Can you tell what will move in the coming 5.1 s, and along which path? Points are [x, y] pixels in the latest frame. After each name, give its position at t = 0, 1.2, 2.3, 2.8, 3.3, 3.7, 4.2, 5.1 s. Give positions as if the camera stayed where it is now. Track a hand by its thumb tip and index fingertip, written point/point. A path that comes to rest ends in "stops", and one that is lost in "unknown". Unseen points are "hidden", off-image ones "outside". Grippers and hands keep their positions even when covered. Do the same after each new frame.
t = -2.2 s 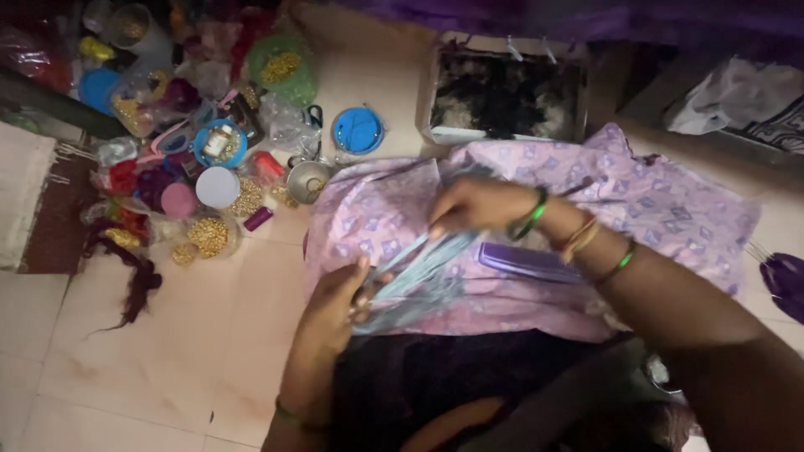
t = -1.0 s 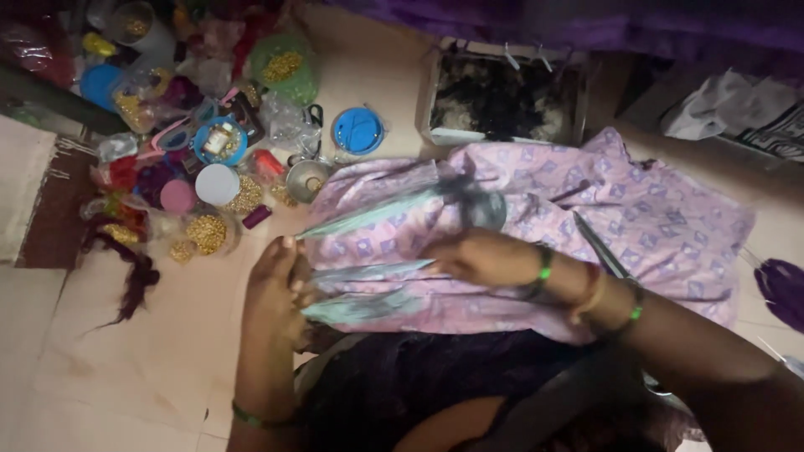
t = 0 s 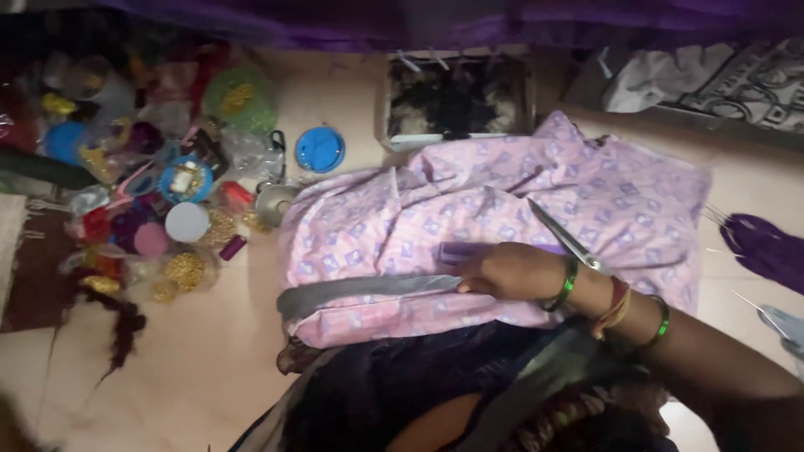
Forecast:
thick grey-blue thread bundle: [364, 289] [444, 278] stops
thin grey-blue thread bundle: hidden [603, 226] [629, 224] [621, 215] [614, 195] [563, 179] [462, 236] [433, 227]
pink comb: hidden [722, 267] [768, 249] [759, 264] outside stops
left hand: [47, 273]/[70, 256] [622, 237]/[626, 243] [630, 247]/[624, 256] [611, 233]/[607, 243] [612, 218]/[611, 227] [539, 172]/[548, 186] [263, 186]/[286, 199] [607, 236]/[599, 226]
right hand: [466, 294]/[451, 276] [753, 248]/[741, 249] [746, 280]/[757, 281] [729, 291]/[734, 289] [641, 261]/[630, 252] [693, 265]/[677, 269] [668, 246]/[658, 251] [606, 236]/[598, 242]

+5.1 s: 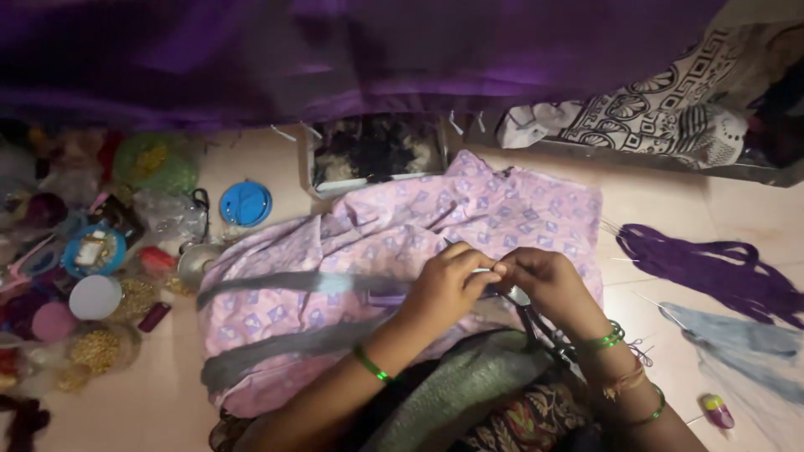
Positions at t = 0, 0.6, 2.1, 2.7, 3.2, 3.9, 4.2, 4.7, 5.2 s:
thin grey-blue thread bundle: [339, 284] [339, 291] [296, 280] [326, 281] [339, 280] [336, 276] [329, 280] [335, 275] [350, 276]
black-handled scissors: [520, 299] [521, 304] [538, 293] [526, 300] stops
small pink and yellow container: [717, 412] [717, 412] [717, 412] [717, 412] [717, 412] [717, 412] [705, 397] [622, 426] hidden
left hand: [497, 276]/[490, 267] [480, 268]/[475, 264] [457, 200]/[454, 200] [467, 213]/[462, 209] [472, 221]/[469, 217] [459, 223]/[455, 219] [451, 219]/[448, 216] [459, 221]/[457, 217] [515, 254]/[510, 251]
right hand: [504, 271]/[499, 276] [547, 361]/[540, 342] [557, 352]/[551, 322] [701, 354]/[706, 355] [683, 439]/[701, 436] [695, 425]/[702, 441] [680, 420]/[709, 425] [697, 399]/[705, 401] [559, 277]/[550, 268]

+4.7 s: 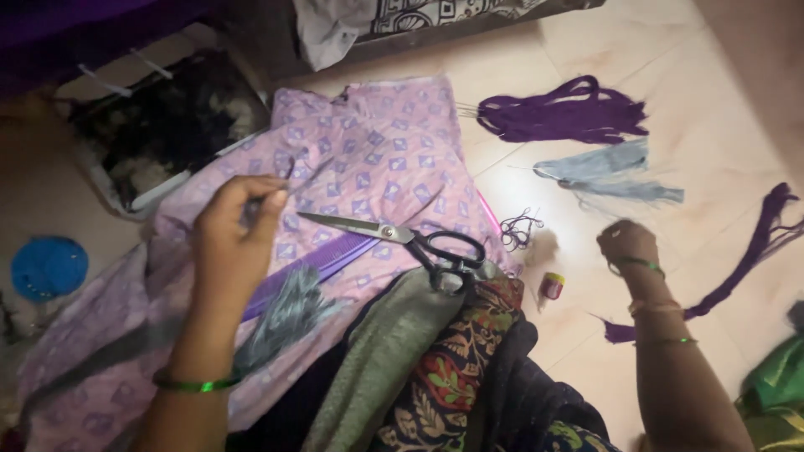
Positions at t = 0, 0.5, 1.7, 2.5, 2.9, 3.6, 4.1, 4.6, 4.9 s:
thin grey-blue thread bundle: [132, 345] outside hidden hidden hidden outside outside [296, 256] [222, 310]
sewing needle: hidden hidden [352, 247] [356, 264] [368, 256] [366, 251] hidden hidden hidden
left hand: [278, 194]/[273, 190] [349, 208]/[344, 207] [333, 229]/[335, 227] [335, 231]/[338, 230] [358, 243]/[354, 229] [349, 234]/[348, 227] [336, 232]/[338, 221] [345, 258]/[341, 248] [294, 257]/[303, 258]
right hand: [600, 234]/[607, 233] [411, 210]/[399, 202] [363, 239]/[363, 230] [356, 240]/[352, 228] [357, 224]/[354, 223] [356, 222]/[350, 215] [350, 218]/[335, 199] [507, 60]/[506, 73] [432, 119]/[430, 112]

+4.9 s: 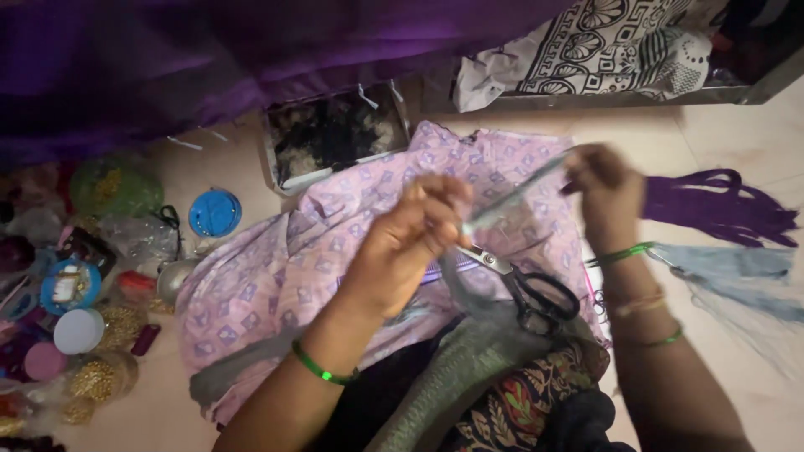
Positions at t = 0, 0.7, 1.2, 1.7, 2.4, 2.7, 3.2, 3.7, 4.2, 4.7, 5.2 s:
thin grey-blue thread bundle: [490, 216] [424, 154] [486, 180] [498, 228] outside [763, 267] [767, 211] stops
grey-blue thread tassel: [741, 293] [741, 293] [741, 293] [741, 293] [741, 293] [741, 293] [741, 293] [741, 293] [751, 275] hidden hidden
sewing needle: hidden [445, 191] [463, 197] [481, 202] hidden hidden hidden hidden hidden hidden hidden
left hand: [456, 233]/[461, 237] [420, 155]/[434, 156] [443, 185]/[464, 175] [438, 184]/[476, 185] [475, 257]/[474, 253] [460, 243]/[457, 239] [458, 238]/[457, 234] [464, 242]/[461, 236] [454, 242]/[451, 236] [451, 244]/[449, 237] [442, 245]/[439, 238]
right hand: [568, 166]/[568, 159] [471, 191]/[488, 149] [483, 210]/[485, 194] [508, 197]/[502, 191] outside outside [591, 321]/[589, 298] [617, 317]/[612, 311] [636, 273]/[631, 263] unknown

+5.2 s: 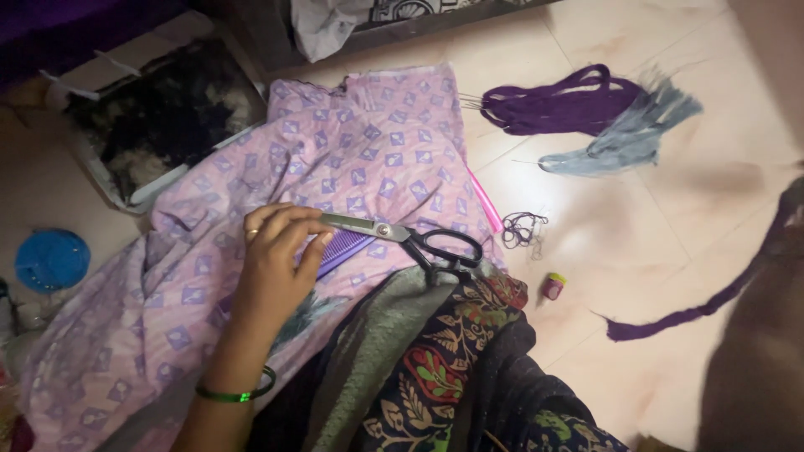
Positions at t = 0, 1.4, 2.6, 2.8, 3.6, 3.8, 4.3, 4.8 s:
pink comb: [485, 201] [485, 201] [471, 182] [478, 177] [512, 177] stops
left hand: [327, 237]/[322, 230] [330, 234]/[325, 228] [338, 248]/[342, 241] [346, 252]/[348, 247] [355, 245]/[358, 238] [353, 241]/[356, 235] [347, 249]/[349, 244] [346, 243]/[349, 236]
right hand: [795, 158]/[779, 164] [548, 196]/[570, 191] [496, 223]/[485, 198] [510, 234]/[487, 204] [552, 256]/[552, 246] [518, 300]/[522, 295] [510, 207]/[516, 204] [506, 318]/[494, 311]

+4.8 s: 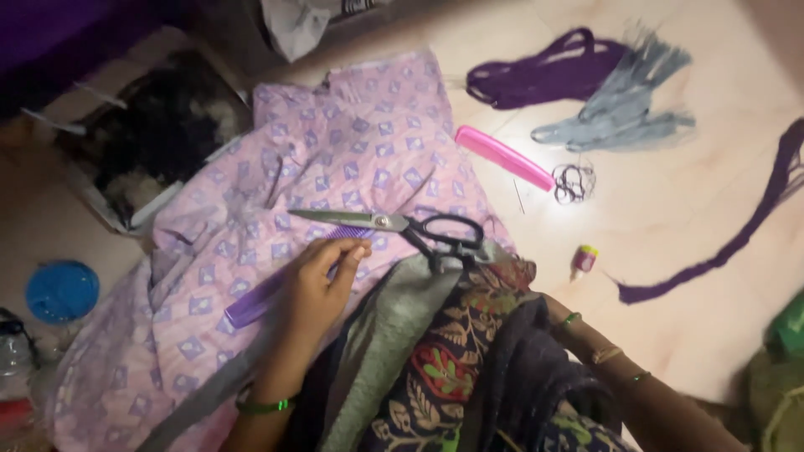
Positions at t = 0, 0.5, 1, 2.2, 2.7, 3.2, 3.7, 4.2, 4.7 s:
thick grey-blue thread bundle: [220, 383] [220, 383] [220, 383] [220, 383] [220, 383] [216, 382] [182, 367] [213, 298] [224, 336]
left hand: [357, 248]/[359, 242] [323, 271]/[331, 258] [264, 346]/[263, 337] [160, 424]/[149, 406] [147, 427]/[134, 406] [140, 397]/[140, 364] [198, 442]/[202, 389] [136, 437]/[147, 419] [190, 342]/[180, 349]
right hand: [519, 308]/[506, 302] [435, 167]/[434, 161] [282, 244]/[291, 254] [198, 349]/[191, 341] [191, 351]/[175, 346] [228, 393]/[212, 374] [194, 343]/[206, 337] [339, 211]/[334, 202] [249, 288]/[222, 267]

